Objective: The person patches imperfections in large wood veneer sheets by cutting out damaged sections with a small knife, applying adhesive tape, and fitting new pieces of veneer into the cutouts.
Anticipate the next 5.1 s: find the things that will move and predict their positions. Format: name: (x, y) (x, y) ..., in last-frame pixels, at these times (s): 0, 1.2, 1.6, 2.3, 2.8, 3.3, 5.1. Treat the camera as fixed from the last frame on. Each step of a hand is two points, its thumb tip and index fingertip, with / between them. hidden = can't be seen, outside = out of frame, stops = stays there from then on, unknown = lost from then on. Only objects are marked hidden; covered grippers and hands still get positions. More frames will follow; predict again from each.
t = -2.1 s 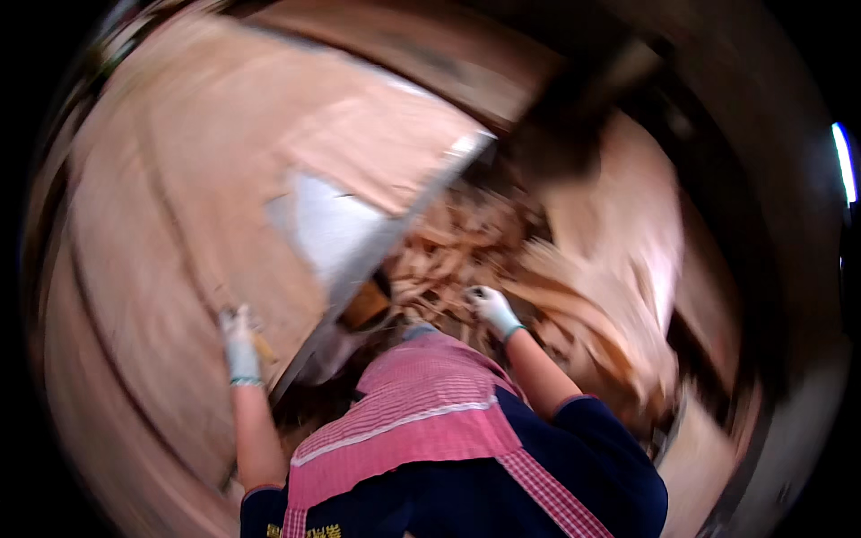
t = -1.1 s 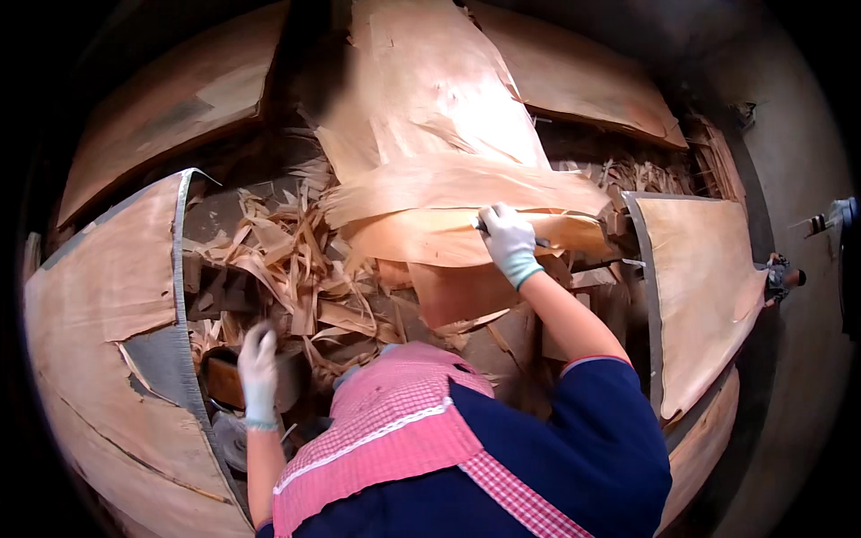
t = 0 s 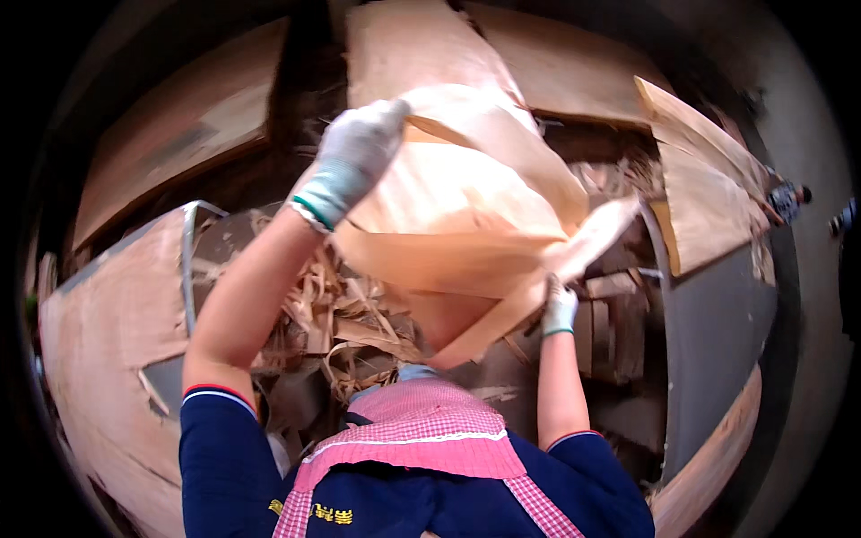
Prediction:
broad ragged veneer strip: (471, 134) outside outside outside hidden hidden (236, 530)
wide pointed veneer strip: (471, 262) (281, 148) (88, 399) (163, 472) (172, 493) stops
long narrow veneer strip: (518, 296) (330, 202) (109, 396) (171, 513) (205, 501) stops
left hand: (400, 119)/(402, 113) outside outside unknown
right hand: (553, 273)/(553, 274) (106, 166)/(129, 115) unknown

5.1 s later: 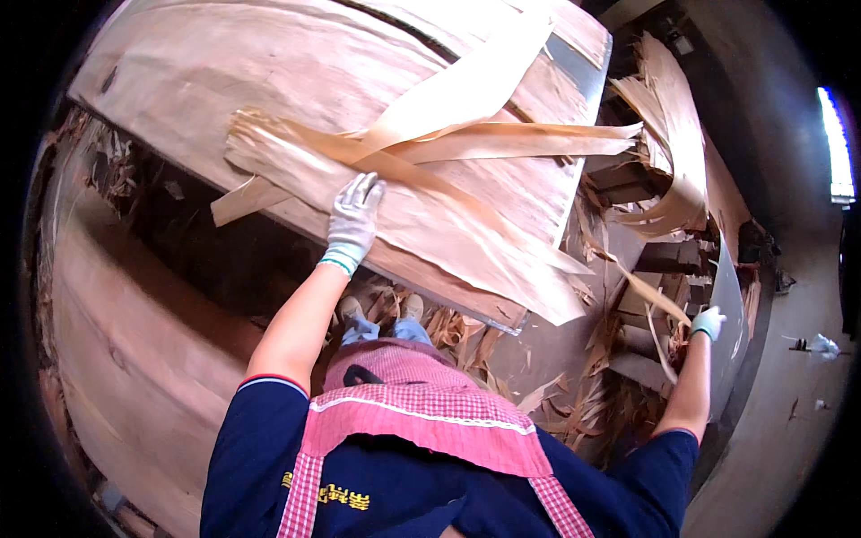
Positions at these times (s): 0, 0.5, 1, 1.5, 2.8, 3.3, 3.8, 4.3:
small black knife: hidden (403, 213) (549, 285) (391, 194) (500, 251) (465, 250) (513, 102) outside
broad ragged veneer strip: (404, 215) (393, 204) (405, 212) (388, 210) (391, 232) (235, 351) (228, 299) hidden
wide pointed veneer strip: (457, 91) (457, 91) (457, 91) (457, 91) (457, 91) (457, 91) (476, 79) (184, 4)
long narrow veneer strip: (451, 144) (451, 144) (451, 144) (451, 144) (451, 144) (451, 144) (414, 142) (155, 64)
left hand: (372, 201)/(381, 183) (365, 191)/(366, 165) (389, 200)/(378, 176) (377, 202)/(374, 166) (403, 201)/(387, 208) (185, 357)/(183, 344) (200, 326)/(204, 324) (92, 240)/(95, 229)
right hand: (704, 307)/(713, 312) (407, 226)/(417, 222) (555, 294)/(560, 288) (414, 194)/(413, 191) (496, 262)/(496, 256) (476, 249)/(472, 242) (501, 88)/(500, 95) outside

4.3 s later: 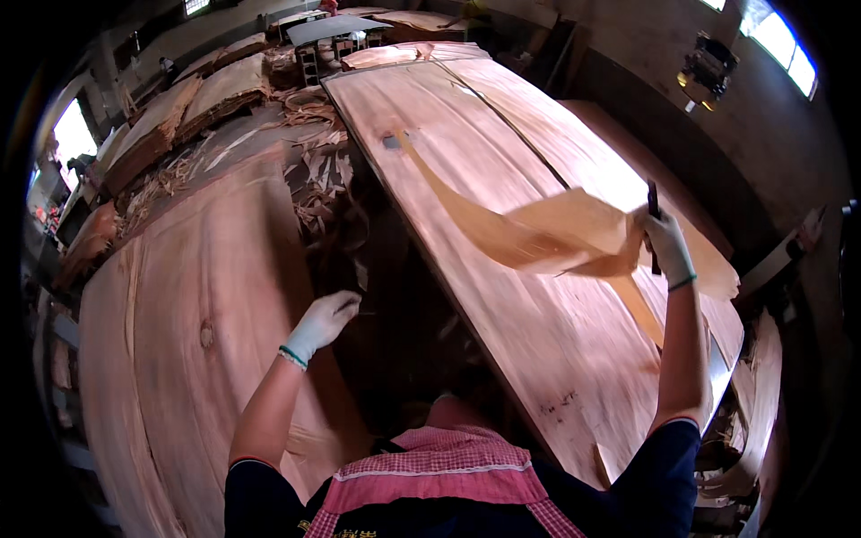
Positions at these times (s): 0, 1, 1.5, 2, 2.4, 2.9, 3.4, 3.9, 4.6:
small black knife: (654, 222) (414, 107) (453, 158) (429, 137) (393, 140) (428, 143) (431, 156) (439, 155) (440, 167)
wide pointed veneer strip: (592, 231) (412, 109) (412, 113) (414, 101) (414, 90) (398, 115) (390, 129) (393, 125) (396, 135)
long narrow veneer strip: (538, 252) (372, 111) (388, 116) (396, 105) (387, 108) (366, 155) (359, 143) (347, 138) (319, 71)
left hand: (355, 312)/(356, 300) (381, 115)/(385, 116) (375, 103)/(380, 106) (389, 91)/(393, 93) (373, 85)/(377, 88) (358, 118)/(359, 124) (354, 101)/(357, 101) (354, 116)/(355, 116) (331, 41)/(333, 40)
right hand: (641, 214)/(640, 223) (415, 92)/(412, 102) (445, 160)/(455, 156) (414, 140)/(433, 134) (397, 142)/(399, 139) (423, 151)/(437, 136) (428, 161)/(434, 157) (433, 157)/(441, 158) (437, 170)/(441, 168)

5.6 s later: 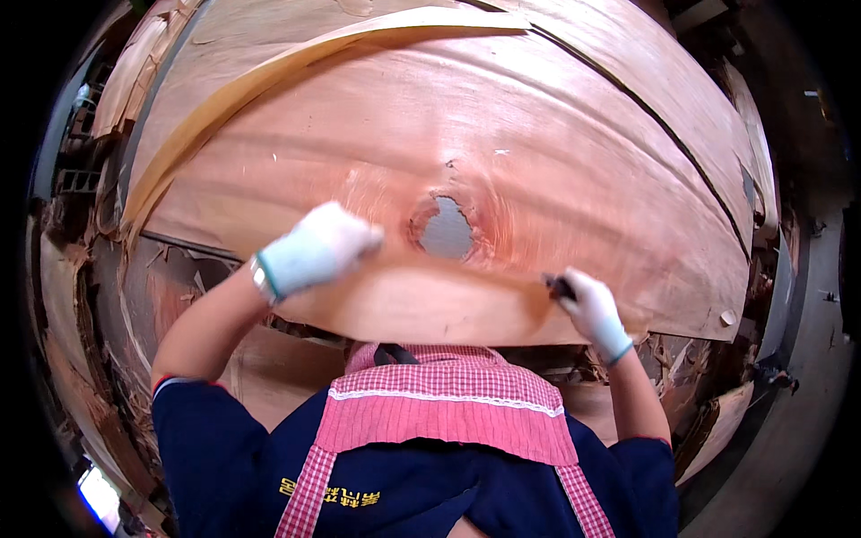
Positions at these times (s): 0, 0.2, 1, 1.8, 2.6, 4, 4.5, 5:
small black knife: (560, 288) (553, 233) (518, 250) (587, 262) (554, 268) (463, 264) (464, 265) (426, 131)
wide pointed veneer strip: (437, 303) (452, 248) (425, 238) (435, 231) (443, 235) (328, 215) (326, 340) hidden
long narrow veneer strip: (296, 56) (296, 56) (296, 56) (296, 56) (296, 56) (296, 56) (240, 77) (279, 55)
left hand: (357, 259)/(360, 250) (380, 194)/(402, 166) (321, 213)/(309, 191) (342, 211)/(324, 187) (347, 215)/(317, 184) (281, 272)/(281, 269) (246, 121)/(239, 99) (245, 93)/(243, 89)
right hand: (554, 296)/(562, 287) (554, 241)/(562, 236) (516, 258)/(522, 252) (590, 265)/(593, 256) (553, 270)/(561, 268) (463, 274)/(468, 264) (467, 275)/(474, 266) (435, 69)/(422, 93)

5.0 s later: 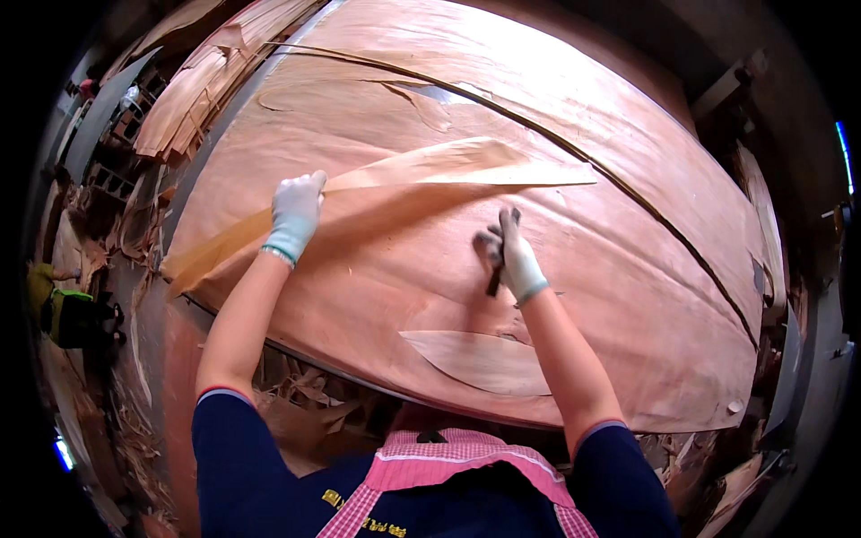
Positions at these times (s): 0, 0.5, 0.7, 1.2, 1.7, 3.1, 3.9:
small black knife: (496, 269) (667, 255) (666, 334) (672, 311) (650, 360) (477, 326) (448, 289)
long narrow veneer strip: (377, 175) (502, 226) (528, 303) (557, 246) (524, 306) (481, 309) (454, 305)
left hand: (321, 190)/(320, 185) (414, 261)/(446, 225) (474, 310)/(498, 287) (435, 250)/(446, 235) (447, 309)/(461, 290) (423, 289)/(405, 269) (426, 300)/(399, 271)
right hand: (512, 211)/(494, 229) (665, 226)/(661, 225) (669, 304)/(666, 313) (675, 284)/(673, 292) (654, 336)/(653, 344) (495, 334)/(496, 328) (473, 291)/(474, 286)

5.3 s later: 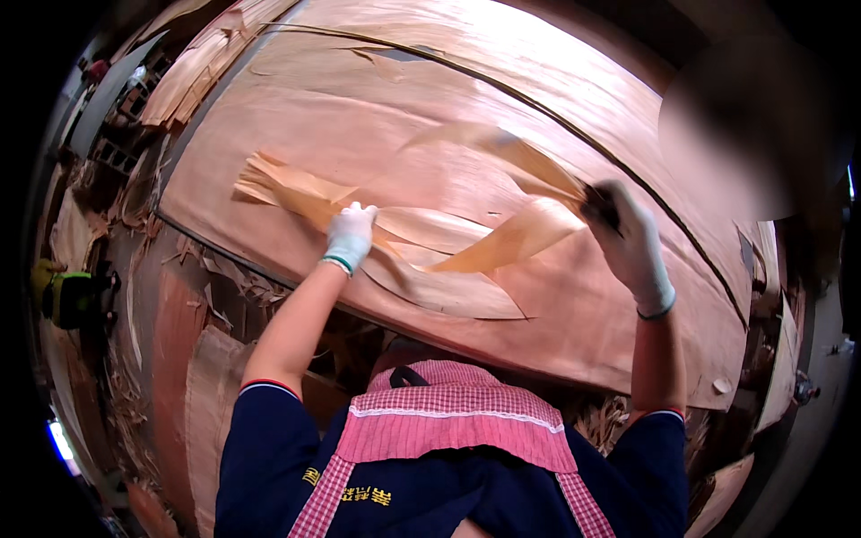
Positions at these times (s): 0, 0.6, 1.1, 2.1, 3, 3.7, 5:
small black knife: (600, 206) hidden hidden (769, 143) (660, 328) (666, 371) (331, 336)
long narrow veneer strip: (457, 249) (648, 510) (544, 454) hidden hidden hidden hidden
strip of white adhesive tape: hidden hidden hidden (791, 127) (739, 216) (712, 246) (313, 351)
left hand: (364, 217)/(369, 214) (500, 233)/(522, 218) (588, 334)/(600, 328) (613, 288)/(613, 282) (789, 161)/(786, 161) (748, 100)/(748, 98) (271, 353)/(258, 321)
right hand: (593, 203)/(601, 198) (636, 479)/(635, 484) (562, 471)/(564, 471) (785, 123)/(783, 124) (663, 302)/(654, 305) (664, 368)/(661, 365) (314, 344)/(311, 341)

